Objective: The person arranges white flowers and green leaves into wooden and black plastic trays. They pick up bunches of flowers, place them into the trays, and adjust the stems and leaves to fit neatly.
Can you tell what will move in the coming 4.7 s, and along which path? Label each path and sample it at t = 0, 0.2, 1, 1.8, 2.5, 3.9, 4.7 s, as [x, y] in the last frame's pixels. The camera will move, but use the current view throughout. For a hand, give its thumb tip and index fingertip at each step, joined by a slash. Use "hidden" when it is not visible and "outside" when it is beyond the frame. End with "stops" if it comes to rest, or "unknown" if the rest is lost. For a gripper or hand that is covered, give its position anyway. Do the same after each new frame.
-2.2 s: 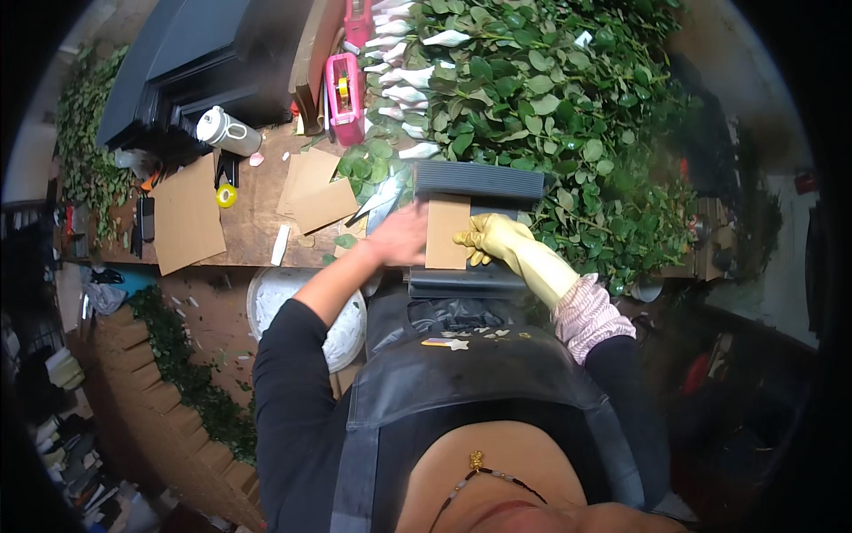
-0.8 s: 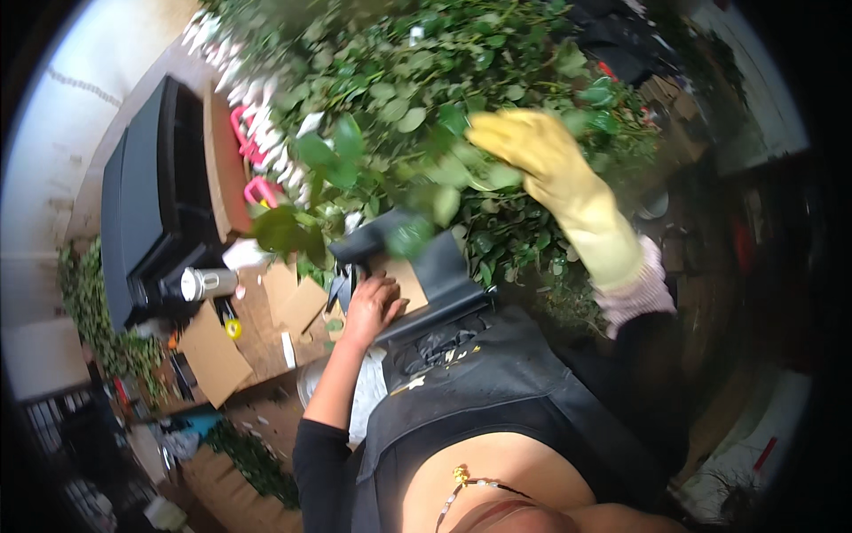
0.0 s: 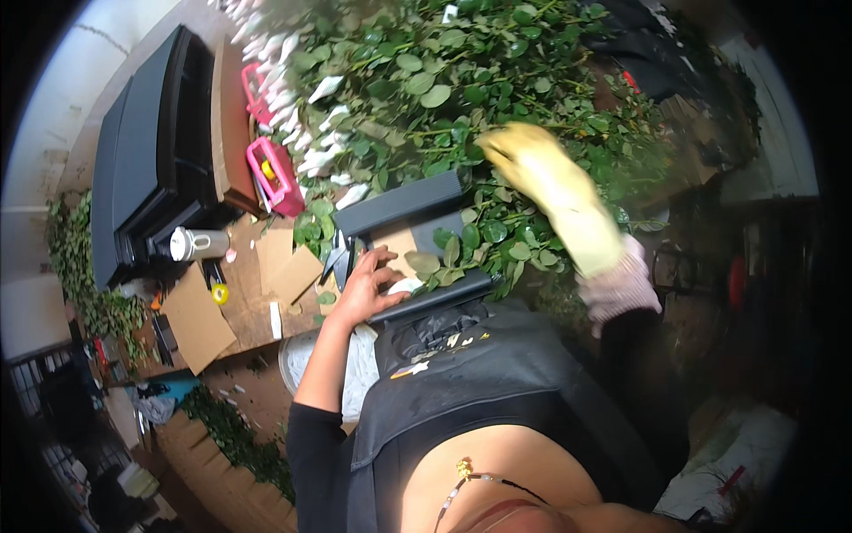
pale rose with leafy stem: hidden [420, 138] [478, 247] hidden hidden hidden hidden
pale rose with leafy stem: hidden hidden hidden [422, 132] [387, 124] [464, 249] [464, 249]
left hand: [404, 297]/[399, 279] [405, 300]/[408, 278] [405, 296]/[399, 258] [401, 283]/[405, 263] [401, 277]/[400, 272] [405, 259]/[402, 247] [403, 258]/[397, 244]
right hand: [491, 153]/[486, 143] [456, 128]/[460, 121] [545, 230]/[532, 227] [452, 117]/[454, 123] [465, 87]/[446, 87] [449, 100]/[452, 100] [516, 115]/[473, 98]

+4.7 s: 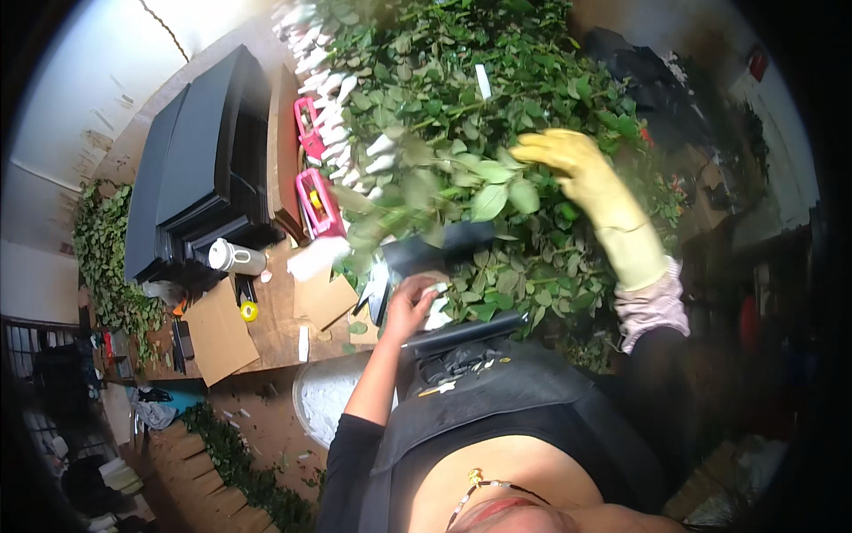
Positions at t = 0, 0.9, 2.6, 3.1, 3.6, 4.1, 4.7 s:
pale rose with leafy stem: [439, 200] [471, 281] stops
pale rose with leafy stem: hidden hidden [360, 160] [492, 254] [448, 264] stops
white mesh bud sleeves: hidden hidden hidden hidden [425, 270] [432, 268] [383, 275]
left hand: [437, 294]/[432, 281] [430, 299]/[414, 273] [422, 314]/[403, 291] [429, 300]/[419, 282] [442, 292]/[433, 268] [423, 274]/[420, 275] [403, 278]/[405, 285]
right hand: [551, 168]/[516, 150] [562, 191]/[552, 170] [421, 148]/[411, 142] [547, 232]/[540, 226] [455, 282]/[453, 251] [458, 266]/[464, 256] [450, 273]/[459, 261]

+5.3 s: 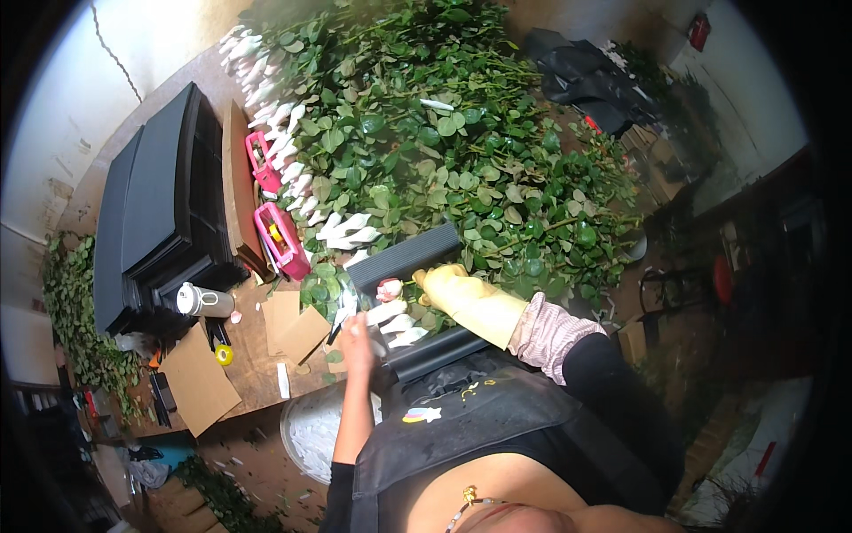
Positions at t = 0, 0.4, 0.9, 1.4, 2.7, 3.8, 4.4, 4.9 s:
white mesh bud sleeves: [362, 314] [384, 331] [382, 358] [385, 378] hidden hidden hidden hidden
left hand: [358, 315]/[363, 321] [393, 324]/[392, 327] [402, 342]/[389, 346] [358, 351]/[368, 353] [414, 333]/[391, 306] [412, 316]/[381, 302] [401, 302]/[389, 303] [400, 304]/[383, 302]
right hand: [427, 300]/[424, 280] [431, 316]/[425, 278] [430, 323]/[419, 305] [440, 330]/[439, 326] [418, 324]/[416, 317] [421, 297]/[419, 293] [409, 289]/[396, 284] [406, 296]/[403, 286]

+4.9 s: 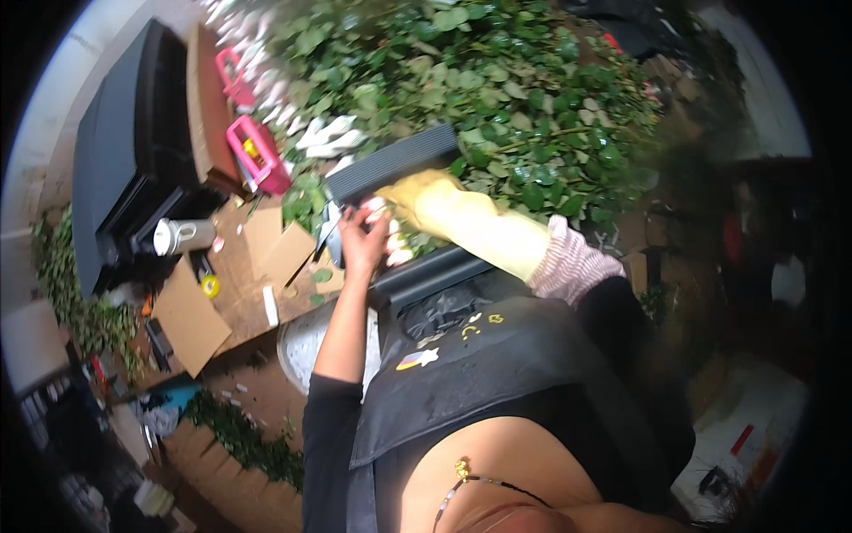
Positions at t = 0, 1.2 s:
left hand: [389, 217]/[370, 214] [418, 229]/[400, 190]
right hand: [394, 208]/[391, 197] [431, 222]/[429, 198]

